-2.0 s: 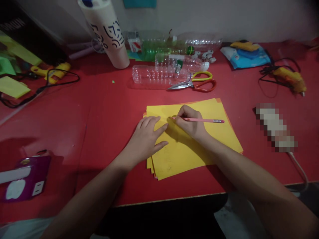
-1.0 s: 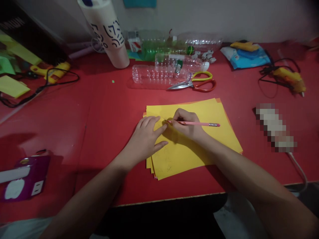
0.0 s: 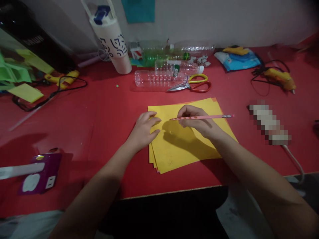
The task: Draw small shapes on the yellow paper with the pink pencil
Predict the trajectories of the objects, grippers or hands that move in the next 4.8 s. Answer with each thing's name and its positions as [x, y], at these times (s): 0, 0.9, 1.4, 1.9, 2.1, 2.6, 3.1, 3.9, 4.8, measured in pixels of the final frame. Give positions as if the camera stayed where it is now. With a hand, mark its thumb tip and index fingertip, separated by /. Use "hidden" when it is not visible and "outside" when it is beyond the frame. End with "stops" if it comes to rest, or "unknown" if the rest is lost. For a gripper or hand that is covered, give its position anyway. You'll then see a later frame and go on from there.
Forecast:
pink pencil: [202, 118] [196, 122] [195, 122] [195, 122] [195, 121] [195, 121] [198, 121] [198, 121] [193, 124]
left hand: [158, 128]/[160, 122] [156, 126]/[164, 129] stops
right hand: [178, 121]/[180, 119] [174, 124]/[177, 126] [173, 125]/[177, 126] [173, 122]/[177, 124] [173, 121]/[177, 124] [173, 121]/[177, 123] [176, 123]/[180, 124] [176, 123]/[180, 125] [170, 123]/[174, 125]

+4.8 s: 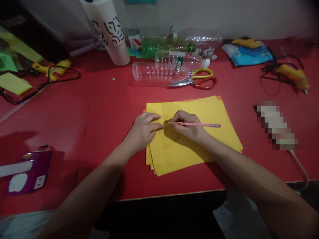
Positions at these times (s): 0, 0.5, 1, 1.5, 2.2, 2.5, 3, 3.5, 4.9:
pink pencil: [194, 124] [197, 124] [200, 123] [200, 124] [197, 128] [197, 128] [201, 125] [198, 125] [198, 124]
right hand: [169, 123]/[174, 125] [173, 122]/[177, 125] [176, 121]/[181, 124] [175, 122]/[180, 125] [172, 126]/[178, 129] [172, 126]/[177, 128] [176, 126]/[179, 125] [175, 128]/[178, 129] [175, 123]/[179, 126]

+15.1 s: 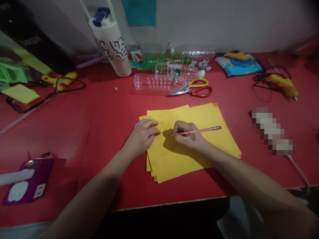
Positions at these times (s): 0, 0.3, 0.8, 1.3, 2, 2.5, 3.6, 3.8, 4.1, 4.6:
pink pencil: [196, 131] [194, 133] [193, 134] [196, 133] [198, 131] [197, 133] [200, 124] [202, 129] [199, 137] [195, 133]
left hand: [152, 131]/[160, 135] [152, 131]/[160, 135] [151, 131]/[160, 135] [152, 131]/[160, 135] [152, 131]/[160, 135] [152, 131]/[159, 135] [150, 131]/[159, 131] [151, 130]/[159, 125] [162, 145]/[162, 124] [158, 137]/[160, 126]
right hand: [175, 135]/[179, 136] [172, 135]/[176, 136] [171, 135]/[175, 136] [173, 134]/[177, 135] [176, 132]/[180, 134] [174, 134]/[178, 136] [176, 123]/[180, 128] [176, 128]/[180, 127] [174, 139]/[176, 137] [172, 135]/[175, 136]

